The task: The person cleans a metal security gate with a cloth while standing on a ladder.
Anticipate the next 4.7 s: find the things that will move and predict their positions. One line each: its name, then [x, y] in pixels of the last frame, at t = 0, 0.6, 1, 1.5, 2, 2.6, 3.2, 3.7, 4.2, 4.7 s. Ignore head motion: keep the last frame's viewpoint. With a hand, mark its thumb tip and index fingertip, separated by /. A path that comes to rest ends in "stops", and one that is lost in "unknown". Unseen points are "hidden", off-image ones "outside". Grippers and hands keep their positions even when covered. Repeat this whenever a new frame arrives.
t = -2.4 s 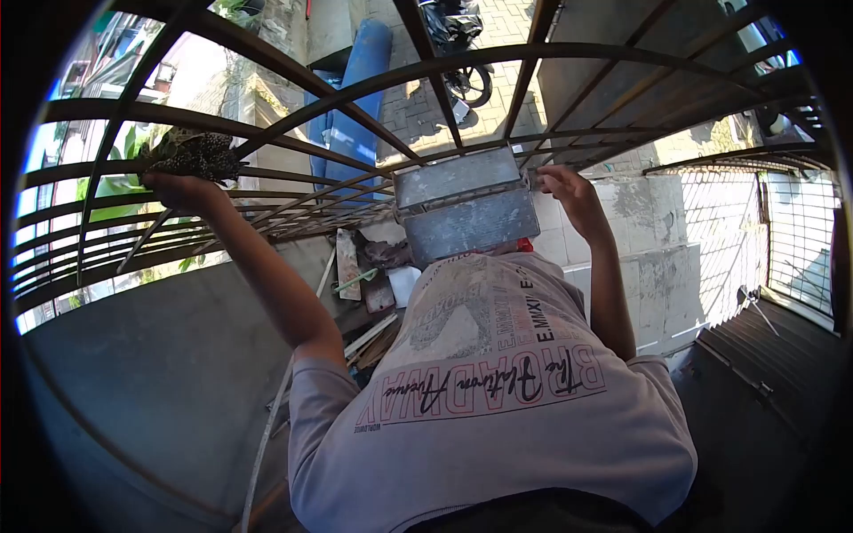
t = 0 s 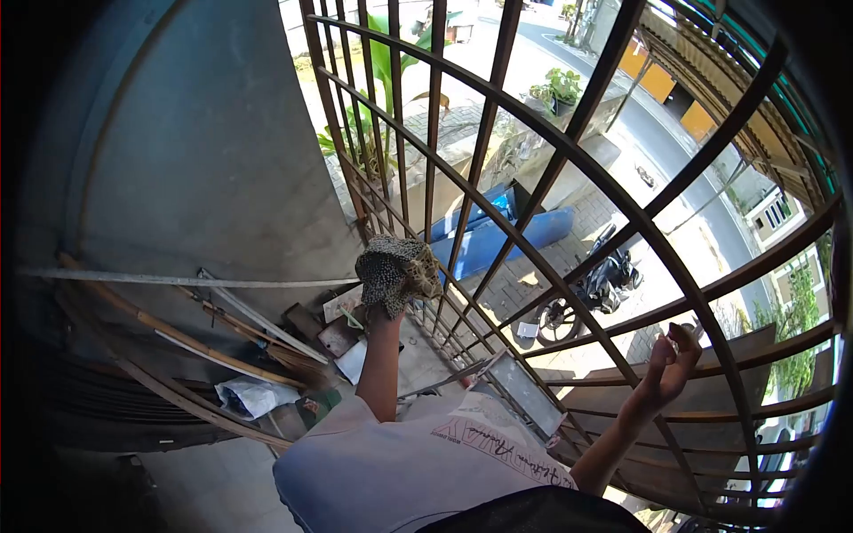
dark speckled cleaning cloth: [397, 270] [360, 98] [358, 77] [394, 104] [424, 128] [491, 182] [575, 273] [638, 290] [614, 296] [591, 329]
left hand: [408, 251]/[405, 243] [384, 92]/[378, 94] [379, 70]/[374, 68] [426, 117]/[416, 100] [451, 143]/[453, 131] [542, 206]/[533, 171] [575, 273]/[590, 256] [635, 308]/[642, 277] [622, 312]/[636, 296] [603, 348]/[613, 327]
right hand: [662, 344]/[676, 325] [669, 277]/[645, 263] [669, 279]/[648, 268] [665, 278]/[635, 274] [660, 278]/[633, 272] [648, 271]/[619, 271] [639, 266]/[618, 266] [654, 305]/[647, 279] [652, 413]/[658, 397] [654, 386]/[669, 363]

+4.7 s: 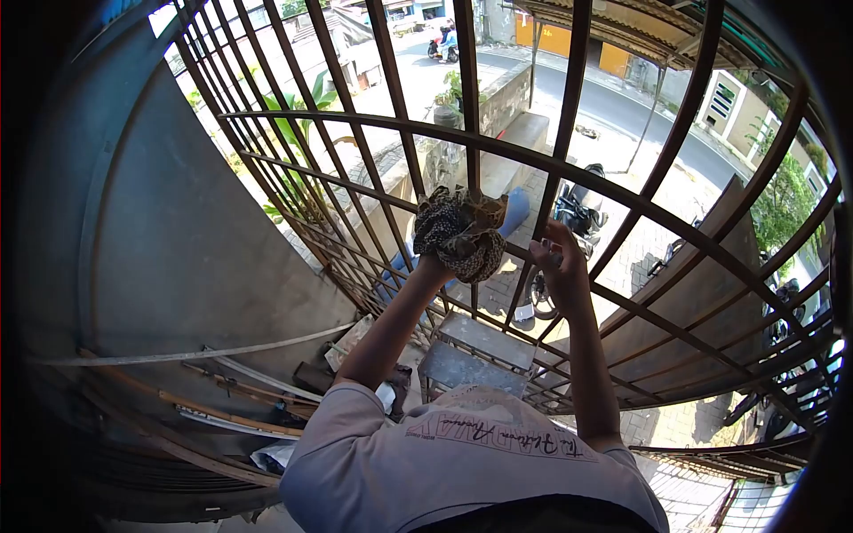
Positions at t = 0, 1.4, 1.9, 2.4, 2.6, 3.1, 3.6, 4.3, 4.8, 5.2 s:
dark speckled cleaning cloth: [460, 233] [632, 268] [624, 280] [658, 304] [607, 298] [605, 351] [609, 279] [593, 263] [599, 270] [603, 285]
left hand: [483, 245]/[481, 223] [400, 157]/[418, 151] [398, 155]/[427, 182] [403, 156]/[425, 188] [407, 159]/[428, 191] [410, 159]/[427, 190] unknown
right hand: [536, 247]/[544, 221] [630, 262]/[633, 249] [608, 278]/[617, 272] [672, 315]/[687, 297] [637, 299]/[666, 282] [668, 336]/[680, 334] [641, 249]/[676, 242] [599, 260]/[616, 252] [603, 271]/[612, 262] [604, 295]/[617, 278]

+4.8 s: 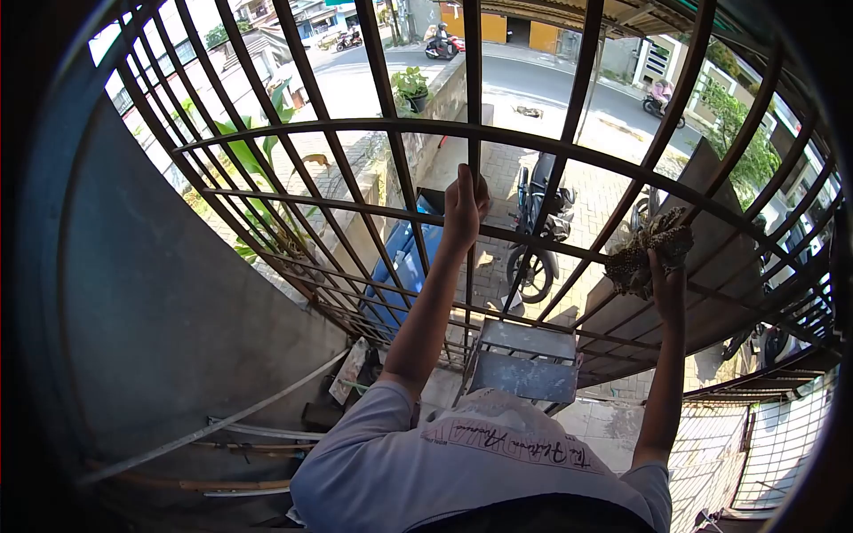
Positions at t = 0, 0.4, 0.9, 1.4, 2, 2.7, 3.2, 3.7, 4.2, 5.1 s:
dark speckled cleaning cloth: [648, 256] [654, 268] [725, 283] [670, 323] [649, 284] [776, 376] [677, 338] [757, 370] [710, 327] [732, 325]
right hand: [653, 256]/[655, 247] [655, 277]/[666, 261] [741, 287]/[735, 275] [678, 326]/[687, 310] [627, 305]/[638, 289] [774, 380]/[780, 371] [649, 332]/[664, 320] [773, 360]/[784, 358] [714, 313]/[724, 313] [759, 299]/[760, 294]

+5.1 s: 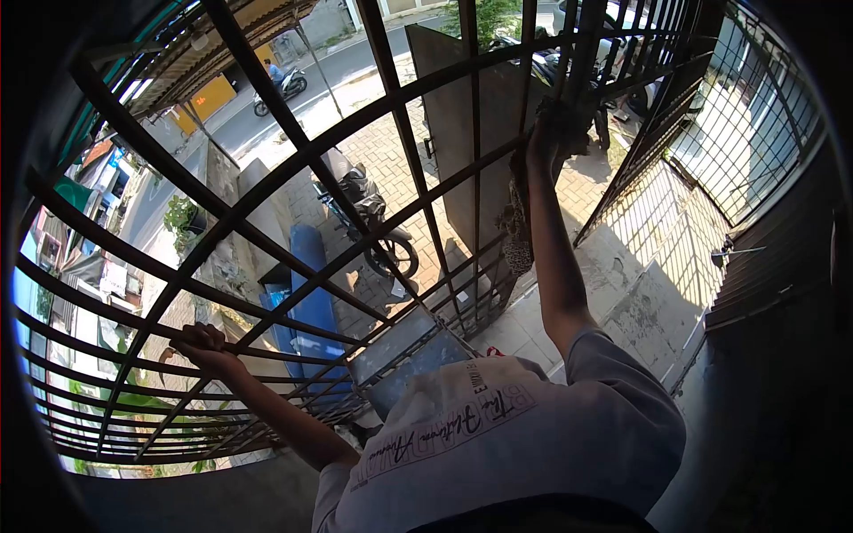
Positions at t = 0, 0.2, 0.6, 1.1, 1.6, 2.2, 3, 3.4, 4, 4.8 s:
dark speckled cleaning cloth: [544, 157] [542, 167] [499, 260] [553, 154] [573, 181] [602, 130] [533, 79] [512, 71] [559, 117] [399, 372]
right hand: [548, 107]/[546, 100] [558, 121]/[557, 120] [521, 219]/[510, 220] [560, 108]/[570, 87] [605, 186]/[598, 186] [550, 94]/[549, 92] outside [529, 19]/[528, 7] [605, 64]/[604, 47] [373, 387]/[378, 382]

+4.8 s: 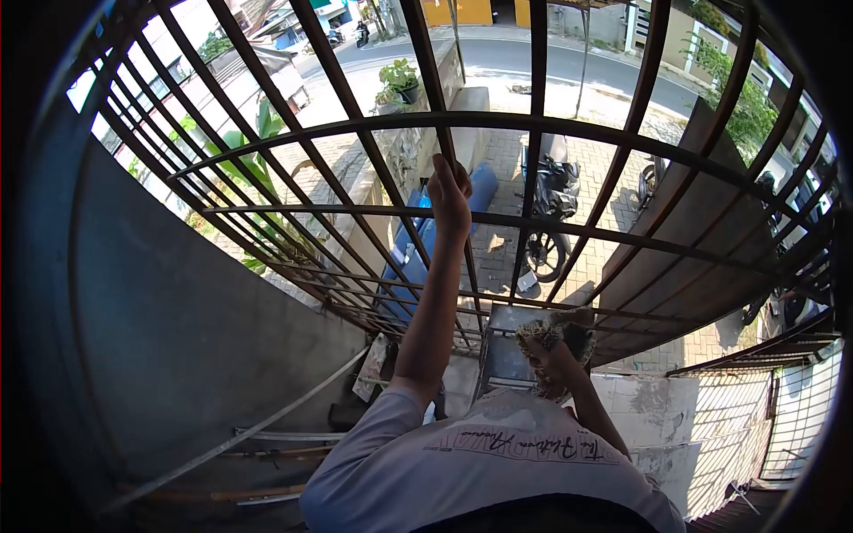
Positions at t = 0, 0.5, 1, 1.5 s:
dark speckled cleaning cloth: [556, 349] [601, 347] [718, 250] [690, 263]
right hand: [528, 343]/[528, 342] [602, 347]/[611, 359] [717, 223]/[723, 212] [693, 254]/[693, 244]

